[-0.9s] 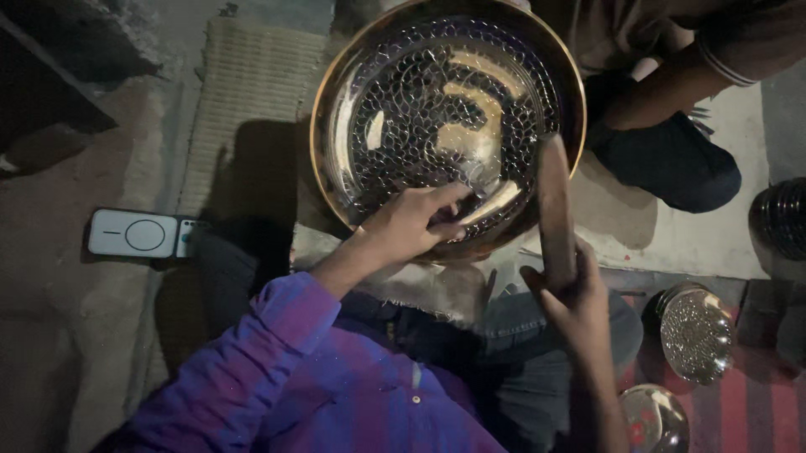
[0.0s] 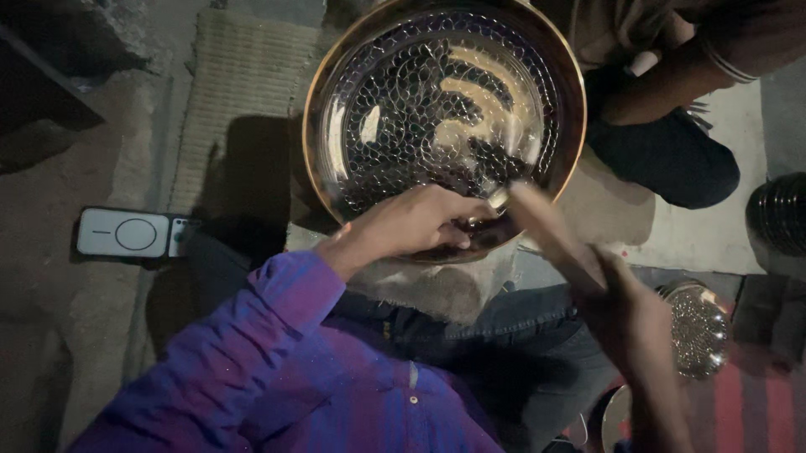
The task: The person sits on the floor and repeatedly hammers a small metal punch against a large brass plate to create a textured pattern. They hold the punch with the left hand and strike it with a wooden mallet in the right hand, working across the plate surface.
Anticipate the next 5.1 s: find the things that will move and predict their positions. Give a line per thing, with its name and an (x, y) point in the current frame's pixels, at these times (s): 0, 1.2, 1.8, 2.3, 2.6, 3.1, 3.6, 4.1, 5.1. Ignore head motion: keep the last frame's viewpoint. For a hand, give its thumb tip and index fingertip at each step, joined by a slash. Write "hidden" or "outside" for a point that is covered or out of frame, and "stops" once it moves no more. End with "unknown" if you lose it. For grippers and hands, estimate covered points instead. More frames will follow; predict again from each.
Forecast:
wooden mallet: (558, 242) (585, 297) (651, 215) (575, 240) (547, 273) (570, 295) (618, 266) (569, 273) (626, 308)
small metal punch: (489, 205) (486, 222) (482, 212) (476, 217) (487, 231) (476, 224) (475, 219) (473, 230) (475, 231)
left hand: (467, 245)/(495, 212) (467, 245)/(498, 222) (468, 239)/(485, 203) (467, 244)/(496, 215) (461, 258)/(497, 243) (462, 250)/(491, 227) (463, 244)/(489, 220) (457, 251)/(488, 228) (449, 250)/(483, 227)
right hand: (578, 298)/(603, 256) (560, 313)/(590, 287) (578, 278)/(607, 238) (581, 301)/(604, 241) (548, 327)/(580, 291) (537, 358)/(575, 312) (555, 330)/(594, 276) (558, 331)/(598, 279) (536, 346)/(584, 319)

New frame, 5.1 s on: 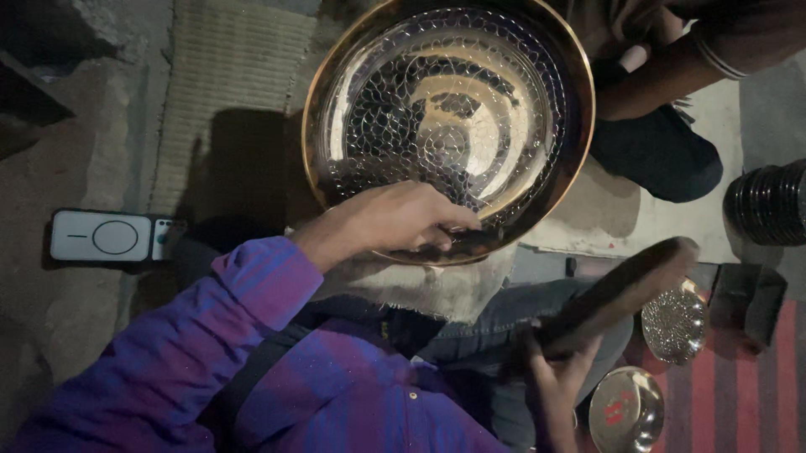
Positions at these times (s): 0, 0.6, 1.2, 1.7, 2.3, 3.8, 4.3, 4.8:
wooden mallet: (613, 299) (581, 234) (514, 301) (521, 277) (528, 246) (536, 296) (544, 286) (547, 162)
small metal punch: (470, 228) (459, 214) (464, 245) (466, 230) (446, 214) (450, 216) (402, 194) (323, 221)
left hand: (444, 247)/(478, 223) (444, 239)/(467, 211) (436, 254)/(471, 242) (439, 241)/(472, 226) (436, 237)/(456, 204) (436, 244)/(464, 214) (411, 221)/(411, 177) (352, 229)/(322, 189)
right hand: (527, 339)/(573, 311) (553, 319)/(571, 266) (506, 363)/(544, 314) (516, 338)/(552, 296) (539, 319)/(561, 260) (497, 350)/(542, 308) (500, 337)/(537, 304) (503, 240)/(542, 196)

